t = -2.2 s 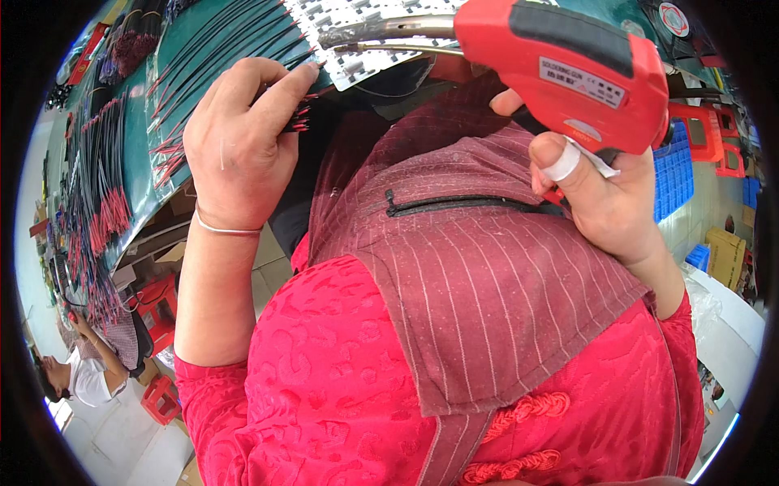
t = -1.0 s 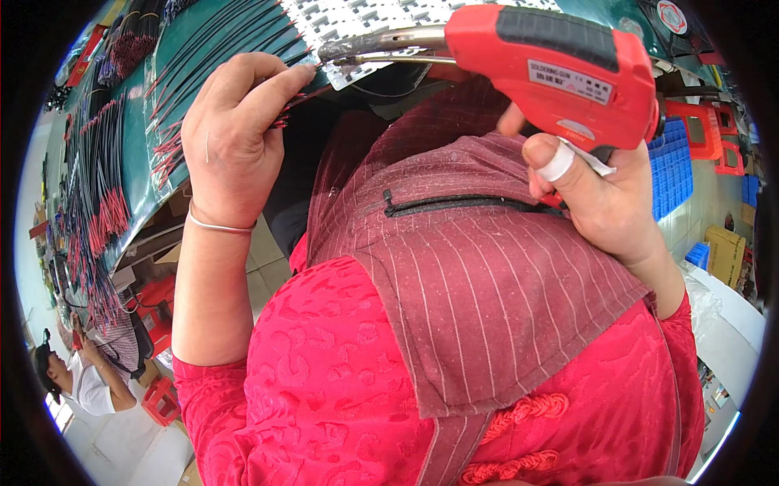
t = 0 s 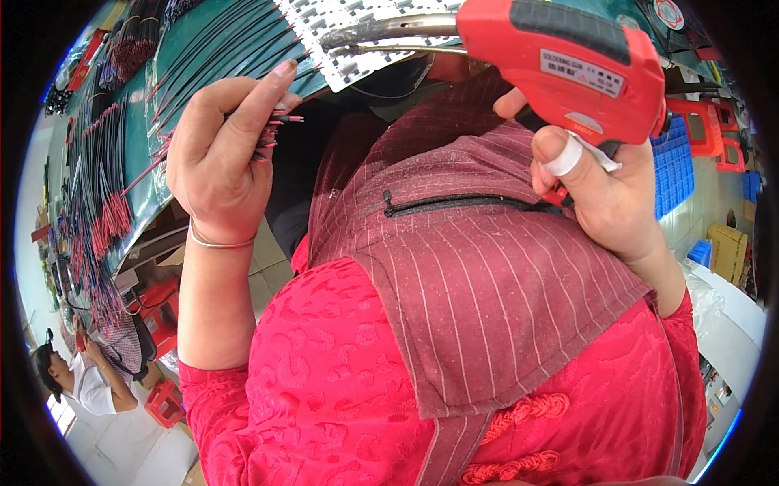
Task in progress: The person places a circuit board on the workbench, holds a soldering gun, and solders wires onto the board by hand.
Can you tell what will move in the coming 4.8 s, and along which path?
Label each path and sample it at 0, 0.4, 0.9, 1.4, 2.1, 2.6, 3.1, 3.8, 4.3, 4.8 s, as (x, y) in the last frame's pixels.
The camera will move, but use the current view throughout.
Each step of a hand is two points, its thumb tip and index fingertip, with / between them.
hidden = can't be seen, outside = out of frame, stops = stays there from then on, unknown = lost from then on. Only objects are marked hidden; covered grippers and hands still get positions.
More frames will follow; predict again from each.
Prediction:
red soldering gun: (555, 64) (554, 65) (568, 76) (570, 89) (557, 88) (548, 88) (561, 86) (554, 92) (551, 91) (569, 86)
bunch of black wires with red tips: (265, 134) (277, 143) (285, 134) (293, 131) (301, 130) (301, 128) (298, 127) (287, 127) (292, 128) (293, 129)
left hand: (275, 108)/(292, 73) (260, 116)/(296, 62) (270, 129)/(301, 83) (276, 128)/(304, 89) (284, 128)/(314, 88) (282, 122)/(314, 88) (282, 126)/(313, 86) (283, 114)/(310, 88) (282, 113)/(313, 86) (282, 121)/(315, 89)
right hand: (540, 133)/(525, 108) (538, 139)/(522, 106) (555, 147)/(535, 117) (552, 164)/(538, 121) (540, 170)/(532, 129) (534, 166)/(524, 129) (539, 160)/(527, 105) (545, 160)/(529, 123) (537, 168)/(531, 138) (554, 158)/(536, 127)

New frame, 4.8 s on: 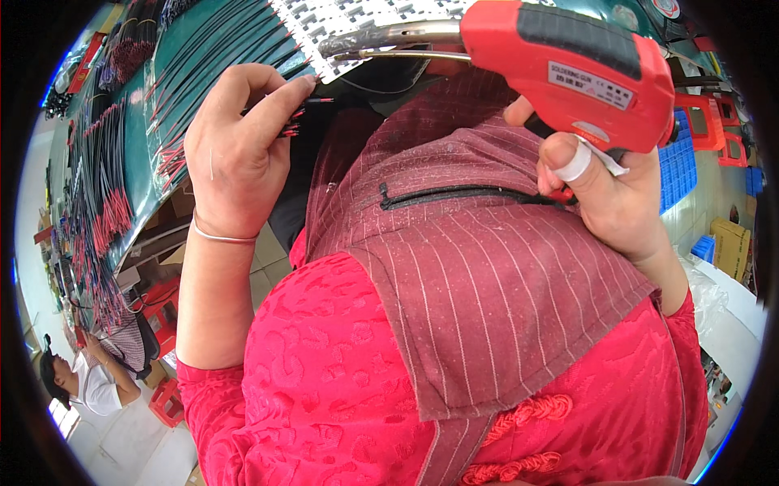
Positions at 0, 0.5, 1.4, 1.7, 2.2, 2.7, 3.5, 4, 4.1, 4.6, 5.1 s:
red soldering gun: (562, 69) (585, 63) (566, 43) (553, 23) outside hidden outside outside outside outside hidden
bunch of black wires with red tips: (288, 122) (157, 141) (81, 148) (70, 143) hidden (166, 5) (200, 23) stops
left hand: (278, 114)/(309, 81) (162, 103)/(168, 77) (69, 125)/(64, 100) unknown
right hand: (550, 142)/(531, 112) (573, 131)/(548, 95) (555, 97)/(536, 58) (543, 82)/(523, 44) (572, 34)/outside unknown

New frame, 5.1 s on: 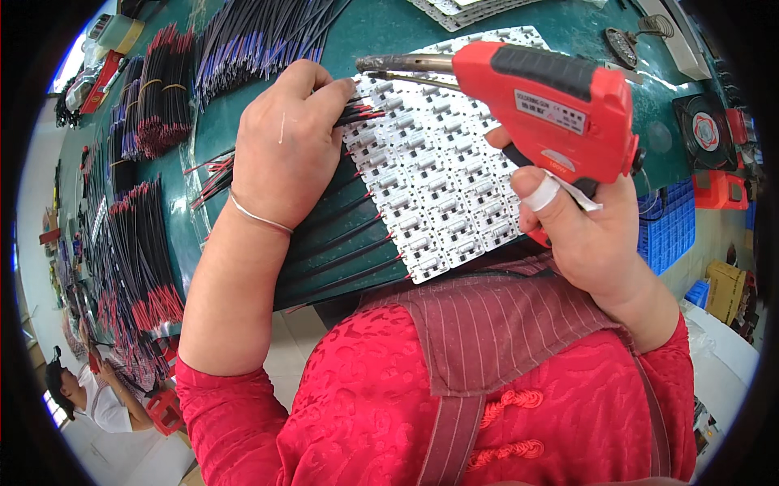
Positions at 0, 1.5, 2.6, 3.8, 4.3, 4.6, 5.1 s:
red soldering gun: (545, 107) (544, 112) (550, 106) (565, 126) (564, 127) (559, 129) (555, 130)
bunch of black wires with red tips: (286, 141) (283, 143) (272, 140) (272, 150) stops
left hand: (329, 116)/(348, 88) (325, 118)/(347, 94) (322, 106)/(340, 95) (304, 121)/(346, 76) (313, 130)/(346, 91) (315, 123)/(345, 98) (321, 123)/(349, 102)
right hand: (523, 177)/(515, 126) (516, 178)/(514, 137) (523, 176)/(515, 139) (532, 196)/(523, 160) (529, 196)/(523, 160) (526, 199)/(521, 156) (526, 202)/(520, 160)

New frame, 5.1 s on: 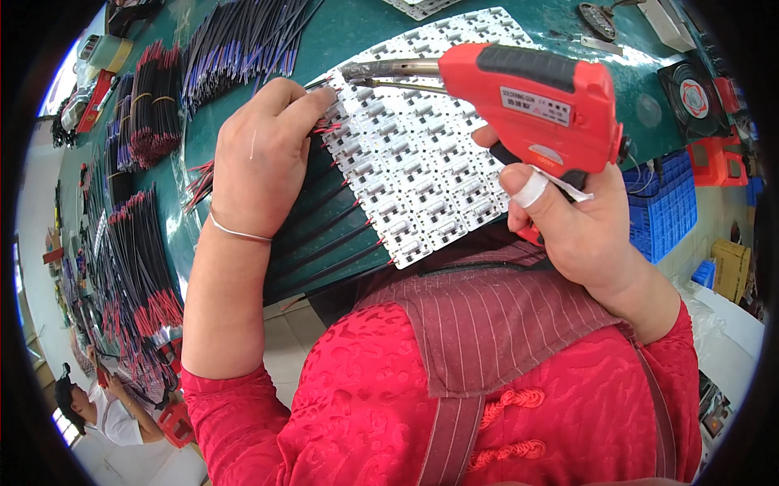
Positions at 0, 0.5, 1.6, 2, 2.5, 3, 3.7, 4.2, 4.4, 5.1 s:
red soldering gun: (531, 102) (522, 107) (513, 113) (529, 107) (532, 111) (520, 112) (537, 109) (542, 118) (561, 112) (558, 113)
bunch of black wires with red tips: (259, 151) (263, 154) (264, 155) (265, 155) (257, 151) (256, 151) (256, 152) (281, 143) (273, 133) (273, 167)
right hand: (506, 178)/(499, 137) (499, 180)/(496, 146) (492, 179)/(488, 151) (506, 177)/(498, 116) (508, 181)/(500, 138) (494, 181)/(490, 143) (508, 179)/(501, 145) (519, 189)/(507, 156) (531, 178)/(517, 146) (525, 184)/(512, 144)

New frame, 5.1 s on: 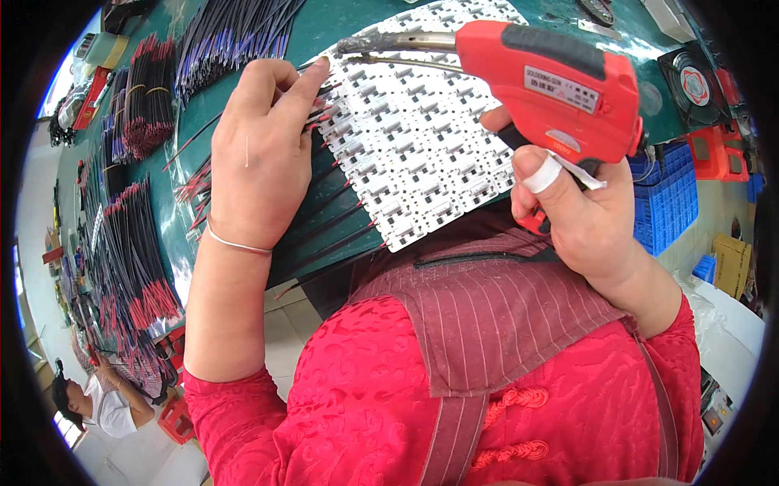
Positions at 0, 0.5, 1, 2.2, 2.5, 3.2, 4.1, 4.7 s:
red soldering gun: (553, 85) (552, 94) (552, 112) (529, 113) (543, 106) (543, 114) (565, 112) (577, 123)
bunch of black wires with red tips: (258, 152) (255, 155) (262, 155) (263, 157) (264, 158) (255, 151) (257, 153) (258, 168)
left hand: (291, 118)/(330, 67) (293, 125)/(314, 93) (301, 128)/(329, 91) (305, 126)/(328, 95) (307, 126)/(330, 94) (290, 117)/(328, 88) (293, 119)/(331, 92) (310, 128)/(345, 89)
right hand: (519, 160)/(504, 119) (522, 169)/(509, 126) (520, 185)/(516, 135) (502, 183)/(500, 148) (510, 183)/(511, 124) (518, 185)/(510, 145) (523, 186)/(521, 139) (548, 189)/(537, 149)

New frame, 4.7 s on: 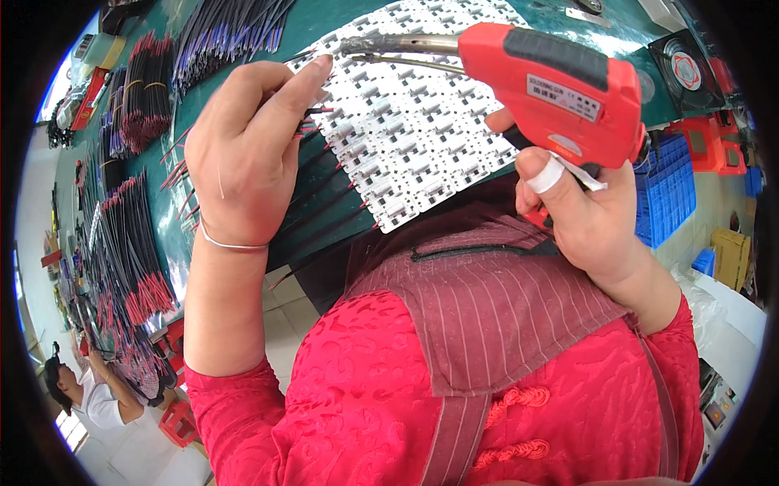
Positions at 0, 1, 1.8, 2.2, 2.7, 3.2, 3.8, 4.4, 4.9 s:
red soldering gun: (555, 90) (575, 109) (557, 117) (552, 118) (544, 117) (541, 119) (555, 115) (544, 117) (543, 122)
bunch of black wires with red tips: (243, 148) (258, 160) (263, 163) (264, 165) (263, 165) (265, 164) (262, 165) (254, 161) (255, 160)
left hand: (294, 110)/(326, 70) (297, 126)/(320, 103) (307, 127)/(335, 104) (311, 125)/(337, 104) (306, 131)/(336, 98) (311, 128)/(337, 102) (307, 129)/(334, 102) (286, 125)/(327, 96) (302, 120)/(329, 105)
right hand: (530, 157)/(517, 120) (548, 176)/(534, 141) (526, 187)/(523, 137) (520, 190)/(517, 138) (515, 185)/(513, 135) (518, 185)/(511, 139) (530, 183)/(519, 144) (516, 188)/(510, 148) (515, 196)/(512, 151)

